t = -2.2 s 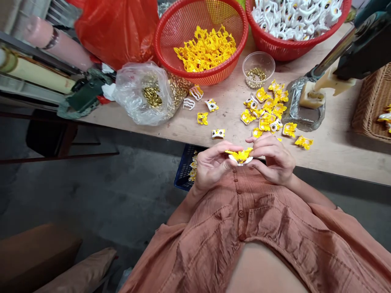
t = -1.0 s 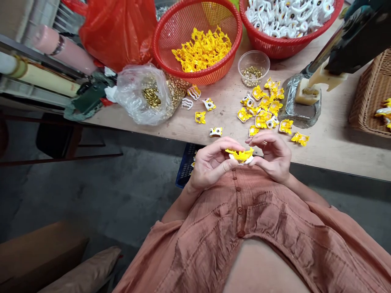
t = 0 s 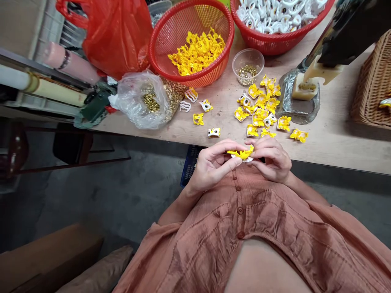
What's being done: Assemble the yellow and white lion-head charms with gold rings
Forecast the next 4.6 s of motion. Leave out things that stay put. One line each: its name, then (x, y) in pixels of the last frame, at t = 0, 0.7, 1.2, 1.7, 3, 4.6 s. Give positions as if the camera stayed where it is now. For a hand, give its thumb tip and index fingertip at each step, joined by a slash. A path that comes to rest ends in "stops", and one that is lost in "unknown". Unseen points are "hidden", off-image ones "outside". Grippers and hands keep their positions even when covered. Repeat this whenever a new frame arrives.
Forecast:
yellow and white lion-head charm: (242, 155) (246, 157) (247, 154) (246, 153) (229, 142) (144, 169)
left hand: (244, 162)/(248, 152) (245, 163)/(250, 153) (246, 165)/(252, 149) (247, 164)/(252, 148) (220, 137)/(227, 138) (145, 175)/(143, 162)
right hand: (249, 163)/(251, 157) (249, 164)/(251, 143) (251, 161)/(246, 147) (248, 156)/(249, 150) (234, 150)/(231, 135) (151, 106)/(154, 109)

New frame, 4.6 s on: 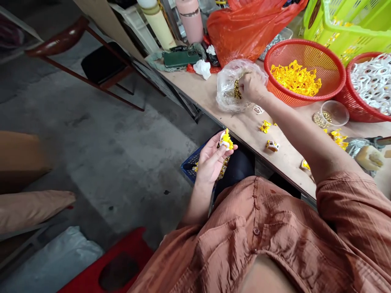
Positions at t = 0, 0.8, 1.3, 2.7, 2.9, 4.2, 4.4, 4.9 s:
yellow and white lion-head charm: (226, 141) (283, 146) (322, 159) (335, 171) (334, 172) (337, 179) (341, 181) (349, 188)
small gold ring: hidden (309, 139) (332, 160) hidden hidden hidden hidden hidden
left hand: (228, 146)/(225, 133) (282, 151)/(281, 140) (327, 151)/(314, 157) (341, 167)/(329, 166) (341, 169)/(329, 166) (340, 176)/(342, 175) (340, 179)/(345, 177) (348, 185)/(358, 184)
right hand: (237, 90)/(238, 93) (310, 143)/(307, 138) (333, 163)/(327, 160) (342, 175)/(346, 173) (343, 177)/(344, 175) (350, 186)/(334, 185) (356, 189)/(339, 189) (362, 195)/(346, 195)

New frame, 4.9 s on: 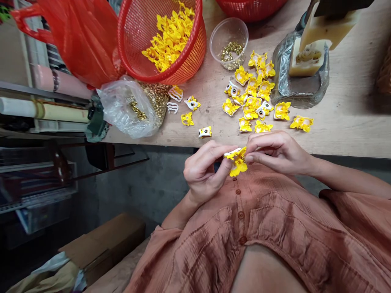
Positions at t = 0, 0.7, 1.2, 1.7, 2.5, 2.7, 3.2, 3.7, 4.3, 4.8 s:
yellow and white lion-head charm: (237, 160) (227, 154) (227, 147) (228, 139) (332, 110) (336, 105) (348, 104) stops
yellow and white lion-head charm: (302, 123) (302, 123) (302, 123) (302, 123) (302, 123) (303, 120) (302, 129) (313, 126) (320, 122) (331, 114)
yellow and white lion-head charm: (282, 111) (282, 111) (282, 111) (282, 111) (282, 111) (282, 111) (282, 111) (282, 109) (294, 115) (290, 129)
left hand: (235, 157)/(241, 150) (229, 146)/(231, 144) (228, 142)/(237, 144) (228, 144)/(230, 140) (268, 143)/(274, 132) (290, 132)/(307, 126) (307, 141)/(305, 123) (279, 126)/(284, 116) (296, 122)/(289, 114) (288, 132)/(287, 125)
right hand: (242, 165)/(245, 164) (239, 156)/(236, 152) (235, 150)/(231, 147) (233, 141)/(237, 139) (335, 111)/(336, 106) (348, 103)/(341, 101) (332, 134)/(328, 119) (315, 126)/(317, 120) (330, 130)/(327, 121) (335, 125)/(330, 118)

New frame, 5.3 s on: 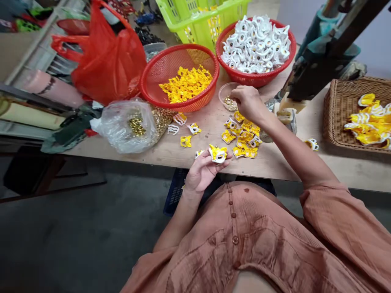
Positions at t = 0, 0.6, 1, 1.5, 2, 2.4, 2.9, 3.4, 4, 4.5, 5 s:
yellow and white lion-head charm: (218, 155) (208, 158) (217, 156) (216, 157) (207, 154) (204, 152) (213, 146) (215, 142) (217, 144) (217, 144) (223, 151)
red plastic bag: (111, 67) (111, 67) (111, 67) (111, 67) (111, 67) (111, 67) (111, 67) (123, 79) (111, 81) (115, 79) (115, 79)
small gold ring: hidden hidden (223, 134) (224, 146) (220, 148) (215, 146) hidden hidden hidden hidden hidden
left hand: (214, 157)/(217, 153) (200, 162)/(202, 151) (211, 159)/(212, 148) (211, 159)/(211, 149) (203, 158)/(199, 148) (201, 156)/(198, 147) (206, 152)/(205, 135) (123, 67)/(102, 43) (129, 109)/(132, 114) (145, 121)/(144, 103) (222, 156)/(221, 150)
right hand: (236, 100)/(231, 104) (222, 96)/(223, 97) (224, 136)/(225, 133) (224, 144)/(225, 141) (221, 150)/(220, 145) (215, 148)/(217, 144) (212, 151)/(215, 146) (209, 148)/(214, 141) (211, 146)/(215, 143) (210, 147)/(214, 142) (228, 153)/(227, 146)

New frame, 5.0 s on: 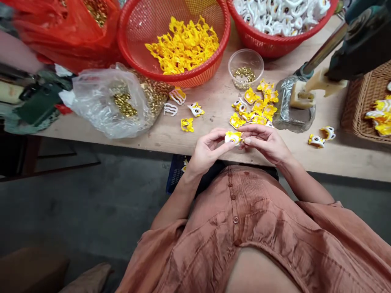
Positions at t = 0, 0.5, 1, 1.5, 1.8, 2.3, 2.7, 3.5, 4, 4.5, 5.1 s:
yellow and white lion-head charm: (233, 138) (243, 138) (255, 144) (255, 146) (255, 145) (254, 147) (256, 145) (259, 145) (259, 146) (258, 150) (262, 154)
small gold ring: hidden (261, 138) (267, 141) (267, 144) (268, 148) hidden hidden hidden hidden hidden hidden
left hand: (236, 145)/(234, 138) (243, 141)/(239, 135) (256, 147)/(252, 136) (257, 149)/(253, 139) (259, 153)/(253, 139) (261, 154)/(251, 142) (259, 153)/(252, 145) (260, 156)/(259, 141) (256, 155)/(263, 144) (258, 155)/(255, 141) (262, 162)/(263, 147)
right hand: (244, 143)/(241, 133) (267, 140)/(262, 137) (269, 143)/(266, 139) (269, 147)/(266, 143) (269, 151)/(266, 149) (264, 150)/(262, 149) (264, 153)/(262, 152) (264, 149)/(265, 148) (262, 150)/(265, 145) (267, 151)/(262, 149) (267, 157)/(268, 150)

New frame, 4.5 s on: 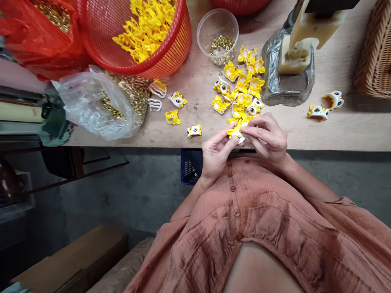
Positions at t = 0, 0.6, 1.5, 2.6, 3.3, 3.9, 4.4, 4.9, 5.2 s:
yellow and white lion-head charm: (236, 134) (240, 138) (238, 136) (237, 142) (250, 150) (230, 126) (212, 127) (206, 126) (204, 125)
left hand: (238, 140)/(235, 124) (242, 147)/(241, 130) (243, 146)/(239, 131) (240, 146)/(240, 135) (254, 153)/(253, 145) (229, 130)/(227, 124) (209, 131)/(209, 126) (203, 129)/(204, 126) (201, 128)/(201, 125)
right hand: (246, 134)/(238, 132) (243, 141)/(246, 132) (238, 143)/(240, 129) (246, 147)/(239, 144) (250, 142)/(243, 143) (275, 104)/(264, 94) (224, 111)/(219, 103) (249, 74)/(236, 83) (251, 78)/(248, 87)

